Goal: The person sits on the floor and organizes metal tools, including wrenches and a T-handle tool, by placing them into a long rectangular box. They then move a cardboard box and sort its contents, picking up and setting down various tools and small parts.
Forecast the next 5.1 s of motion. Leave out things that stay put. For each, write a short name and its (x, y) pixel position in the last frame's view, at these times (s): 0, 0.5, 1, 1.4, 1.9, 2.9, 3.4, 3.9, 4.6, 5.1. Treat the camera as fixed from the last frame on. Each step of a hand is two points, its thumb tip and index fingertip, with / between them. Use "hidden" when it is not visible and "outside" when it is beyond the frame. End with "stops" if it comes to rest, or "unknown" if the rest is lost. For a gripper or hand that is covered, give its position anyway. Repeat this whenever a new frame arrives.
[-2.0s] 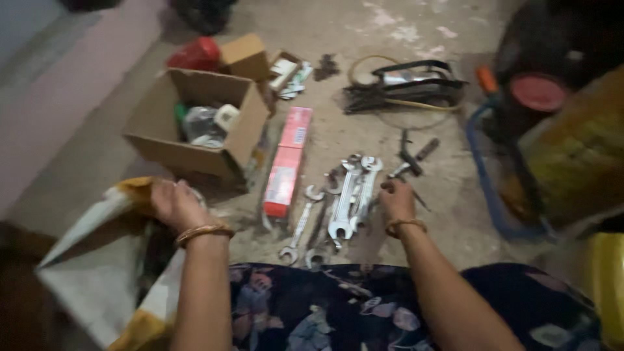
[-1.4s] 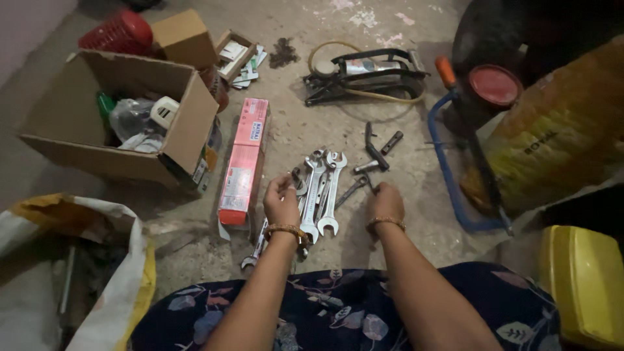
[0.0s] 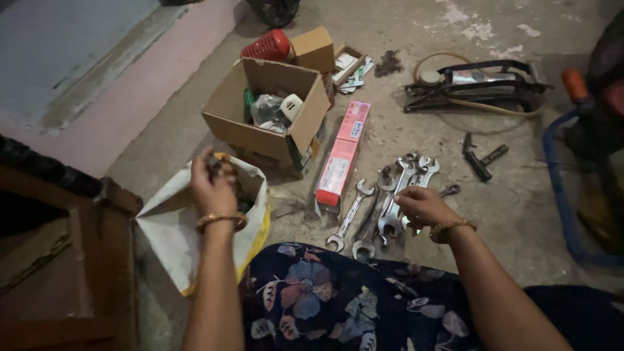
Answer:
thick black socket tube: (478, 167) (478, 167) (478, 167) (478, 167) (478, 167) (468, 163) (457, 163) (388, 206) stops
dark metal tube spanner: (494, 155) (494, 155) (494, 155) (494, 155) (494, 155) (494, 155) (494, 155) (494, 155) (480, 165) (464, 156)
small green-tipped tool: hidden hidden hidden hidden hidden (371, 164) (372, 171) (366, 181) (372, 174) (373, 173)
small metal socket piece: (216, 168) (218, 201) hidden hidden hidden hidden hidden hidden hidden hidden
left hand: (222, 173)/(214, 150) (214, 205)/(213, 197) (398, 161)/(399, 154) (396, 170)/(398, 160) (399, 174)/(401, 167) (374, 166)/(385, 170) (380, 172)/(391, 175) (376, 182)/(379, 185) (380, 177)/(383, 181) (383, 177)/(383, 181)
right hand: (399, 199)/(399, 206) (405, 199)/(404, 204) (451, 178)/(449, 180) (510, 161)/(523, 151) (524, 157)/(521, 157) (464, 178)/(465, 168) (446, 174)/(449, 170) (417, 184)/(409, 186) (483, 165)/(479, 155) (461, 163)/(467, 156)

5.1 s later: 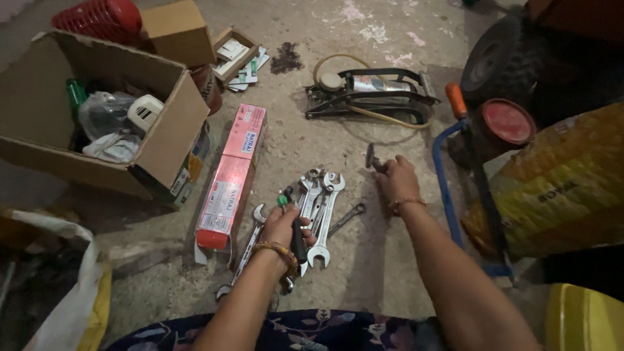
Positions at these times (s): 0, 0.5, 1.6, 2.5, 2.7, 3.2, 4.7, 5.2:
small T-handle tool: (370, 155) (363, 150) hidden hidden hidden (326, 203) hidden hidden
thick black socket tube: (298, 241) (298, 241) (302, 264) (320, 264) (316, 266) hidden hidden hidden
dark metal tube spanner: (379, 166) (349, 169) (322, 233) (319, 229) (316, 221) (323, 219) (262, 235) (36, 266)
small green-tipped tool: (283, 201) (282, 200) (288, 222) (290, 214) (294, 213) outside hidden hidden
left hand: (294, 206)/(295, 210) (293, 206)/(296, 209) (302, 237)/(304, 226) (308, 231)/(311, 220) (310, 235)/(311, 224) (23, 245)/(15, 216) (265, 228)/(267, 225) (59, 272)/(26, 264)
right hand: (378, 178)/(384, 170) (355, 175)/(357, 165) (326, 257)/(321, 257) (318, 248)/(318, 237) (321, 244)/(324, 230) (335, 230)/(335, 217) (319, 241)/(315, 225) (334, 229)/(329, 222)

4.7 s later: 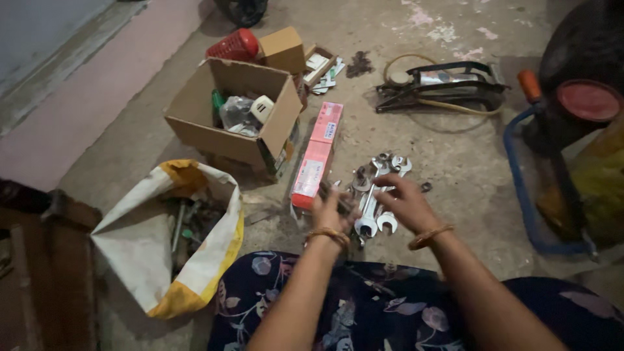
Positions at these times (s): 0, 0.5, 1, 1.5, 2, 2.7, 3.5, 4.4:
white and yellow sack: (175, 237) (175, 237) (169, 234) (155, 235) (109, 242) (102, 282) (142, 266) (142, 266)
dark metal tube spanner: (331, 198) (191, 210) hidden hidden hidden hidden hidden hidden
left hand: (335, 185)/(336, 185) (206, 210)/(189, 204) (135, 249)/(91, 236) (85, 261)/(85, 248) (17, 270)/(19, 253) (75, 286)/(75, 273) (261, 178)/(254, 183) (331, 183)/(302, 163)
right hand: (376, 194)/(374, 184) (389, 189)/(386, 185) (326, 198)/(323, 194) (208, 206)/(209, 194) (107, 241)/(98, 227) (105, 293)/(95, 294) (366, 162)/(360, 157) (385, 188)/(380, 185)

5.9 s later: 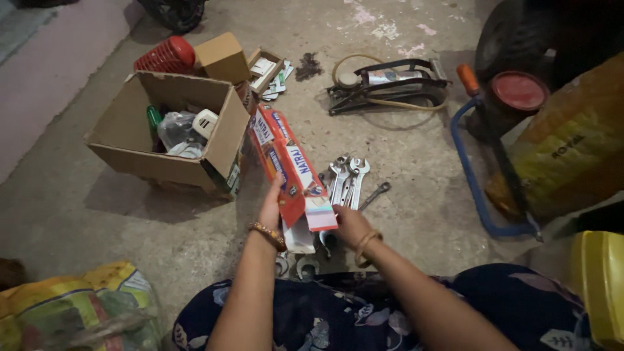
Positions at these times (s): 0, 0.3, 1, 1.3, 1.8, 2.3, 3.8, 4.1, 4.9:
large dark wrench: (309, 261) (309, 261) (309, 261) (309, 261) (309, 261) (309, 261) (385, 171) (400, 193) (385, 197)
left hand: (279, 176)/(297, 174) (267, 174)/(287, 168) (261, 174)/(285, 170) (261, 175)/(285, 173) (258, 175)/(284, 173) (260, 176)/(280, 171) (258, 172)/(290, 157) (267, 167)/(296, 152) (285, 173)/(305, 163)
right hand: (325, 222)/(326, 212) (328, 238)/(327, 230) (352, 217)/(353, 214) (336, 225)/(354, 221) (340, 229)/(351, 225) (328, 230)/(341, 233) (438, 177)/(422, 178) (467, 182)/(447, 189) (443, 186)/(429, 196)

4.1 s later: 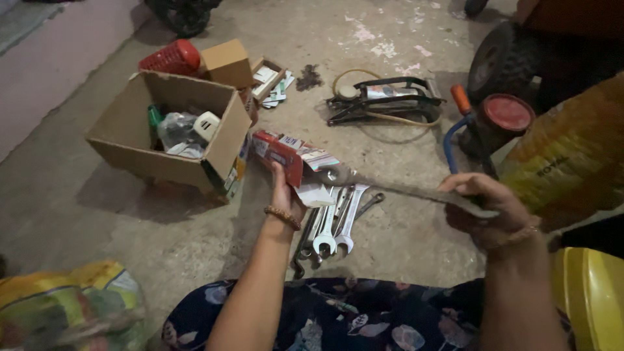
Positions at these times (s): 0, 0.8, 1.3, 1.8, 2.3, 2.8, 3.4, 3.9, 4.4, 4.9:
long red foil box: (293, 161) (299, 163) (304, 163) (299, 169) stops
large dark wrench: (405, 191) (389, 195) (340, 204) hidden hidden hidden hidden hidden hidden hidden
large silver wrench: (329, 219) (329, 219) (329, 219) (329, 219) (329, 219) (329, 219) (344, 187) (343, 189) (385, 195) (418, 175)
left hand: (271, 163)/(300, 150) (287, 170)/(307, 162) (295, 176)/(308, 169) (286, 181)/(306, 172) (279, 178)/(307, 176) (293, 180)/(308, 178) (299, 183)/(312, 180) (294, 181)/(306, 177) stops
right hand: (466, 186)/(446, 192) (442, 189)/(428, 199) (348, 199)/(352, 198) (341, 208)/(341, 203) (326, 235)/(340, 228) (315, 238)/(332, 222) (319, 238)/(341, 223) (340, 218)/(347, 217) (421, 183)/(414, 189) (476, 170)/(459, 167)

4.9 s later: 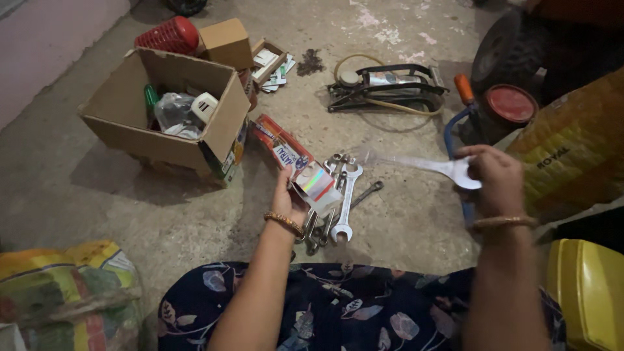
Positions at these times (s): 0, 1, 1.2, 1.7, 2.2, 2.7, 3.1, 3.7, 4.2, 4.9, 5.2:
large silver wrench: (417, 164) (328, 203) hidden hidden hidden hidden hidden hidden hidden hidden hidden
silver open-ended wrench: (346, 203) (346, 203) (346, 203) (350, 196) (354, 187) (387, 195) (403, 207) (390, 196) (378, 194) (365, 191) (363, 193)
left hand: (288, 167)/(301, 161) (300, 170)/(310, 165) (303, 172)/(311, 167) (294, 171)/(310, 168) (289, 168)/(309, 166) (295, 167)/(310, 165) (300, 170)/(303, 165) (289, 169)/(300, 163) stops
right hand: (476, 160)/(458, 157) (337, 205)/(340, 196) (334, 210)/(333, 203) (343, 226)/(356, 224) (363, 196)/(356, 203) (419, 197)/(414, 208) (439, 198)/(429, 207) (425, 186)/(413, 198) (416, 184)/(409, 197) (393, 184)/(391, 196) (380, 190)/(376, 201)

